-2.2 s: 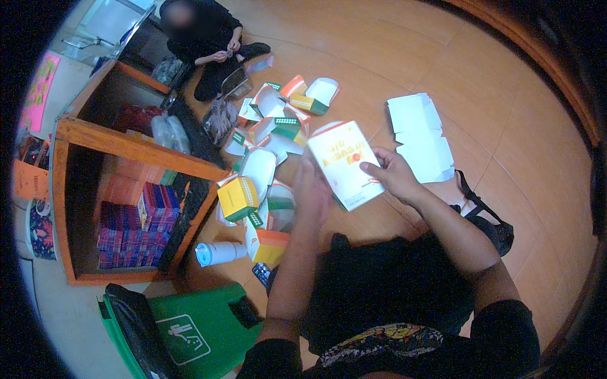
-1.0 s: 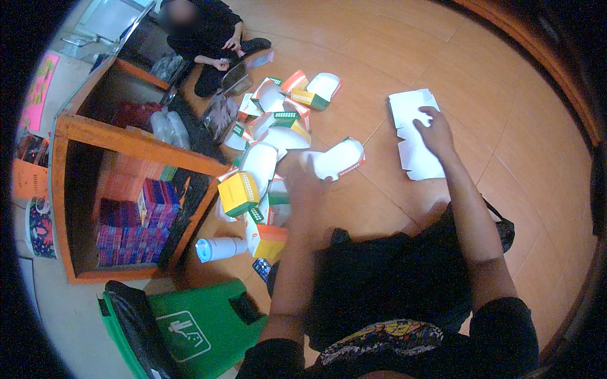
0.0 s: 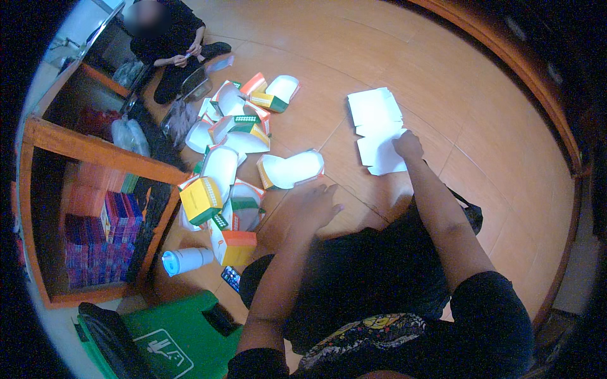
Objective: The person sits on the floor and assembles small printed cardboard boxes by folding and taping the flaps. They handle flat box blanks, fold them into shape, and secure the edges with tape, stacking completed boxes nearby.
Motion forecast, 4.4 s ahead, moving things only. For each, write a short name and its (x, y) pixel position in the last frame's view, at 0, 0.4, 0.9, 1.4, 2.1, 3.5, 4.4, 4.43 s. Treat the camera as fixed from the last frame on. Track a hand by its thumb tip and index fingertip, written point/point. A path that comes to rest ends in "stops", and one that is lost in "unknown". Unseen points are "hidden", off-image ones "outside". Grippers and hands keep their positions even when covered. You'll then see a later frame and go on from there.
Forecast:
printed cardboard box blank: (377, 130) (377, 132) (356, 125) (339, 132) (247, 104) (311, 104) (258, 112) (259, 114)
flat white cardboard box blank: hidden hidden (382, 128) (361, 151) (362, 126) (379, 128) stops
left hand: (341, 206)/(332, 188) (342, 203)/(335, 186) (347, 179)/(337, 160) (322, 165)/(318, 161) (248, 163)/(240, 161) (333, 170)/(329, 167) (323, 168)/(323, 168) (324, 169)/(323, 169)
right hand: (396, 141)/(408, 136) (394, 139)/(402, 135) (366, 128)/(369, 127) (363, 132)/(373, 131) (376, 126)/(385, 122) (343, 139)/(341, 142) (342, 144)/(343, 143) (340, 147)/(342, 146)

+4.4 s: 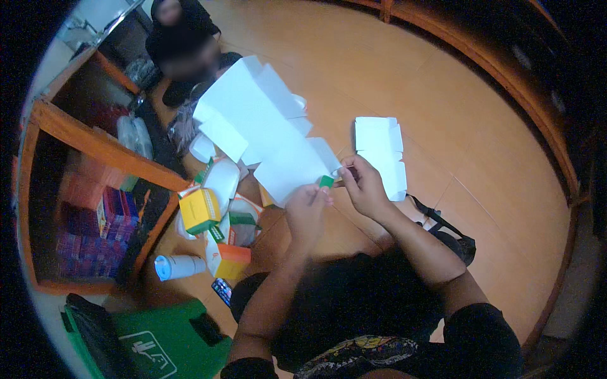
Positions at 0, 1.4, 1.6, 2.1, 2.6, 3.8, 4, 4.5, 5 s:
printed cardboard box blank: (266, 135) (248, 159) (242, 160) (246, 154) (257, 139) (327, 135) (310, 149) (301, 151) (306, 183)
left hand: (322, 191)/(322, 191) (318, 184)/(321, 187) (320, 185)/(322, 186) (322, 184)/(320, 178) (325, 185)/(323, 178) (327, 198)/(324, 186) stops
right hand: (341, 172)/(342, 170) (331, 181)/(332, 181) (331, 180)/(332, 181) (331, 184)/(332, 182) (329, 186)/(328, 181) (363, 150)/(361, 154) (348, 159)/(348, 165) (342, 165)/(342, 165) (338, 177)/(337, 172)

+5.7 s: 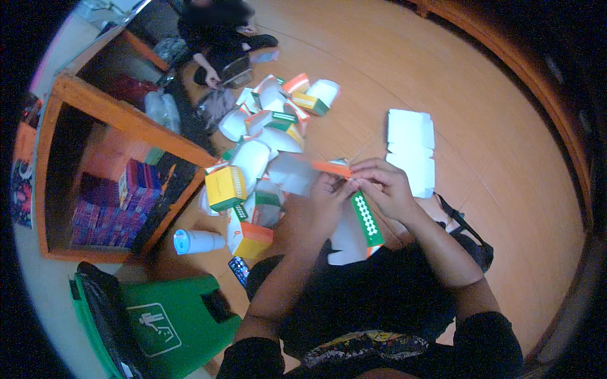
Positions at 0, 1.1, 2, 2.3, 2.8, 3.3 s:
printed cardboard box blank: (341, 199) (351, 215) (346, 204) (353, 208) (344, 202) (350, 205)
left hand: (354, 180)/(349, 170) (331, 168)/(338, 172) (339, 177)/(338, 173) (340, 178)/(339, 174) (345, 185)/(344, 181) (344, 178)/(339, 168)

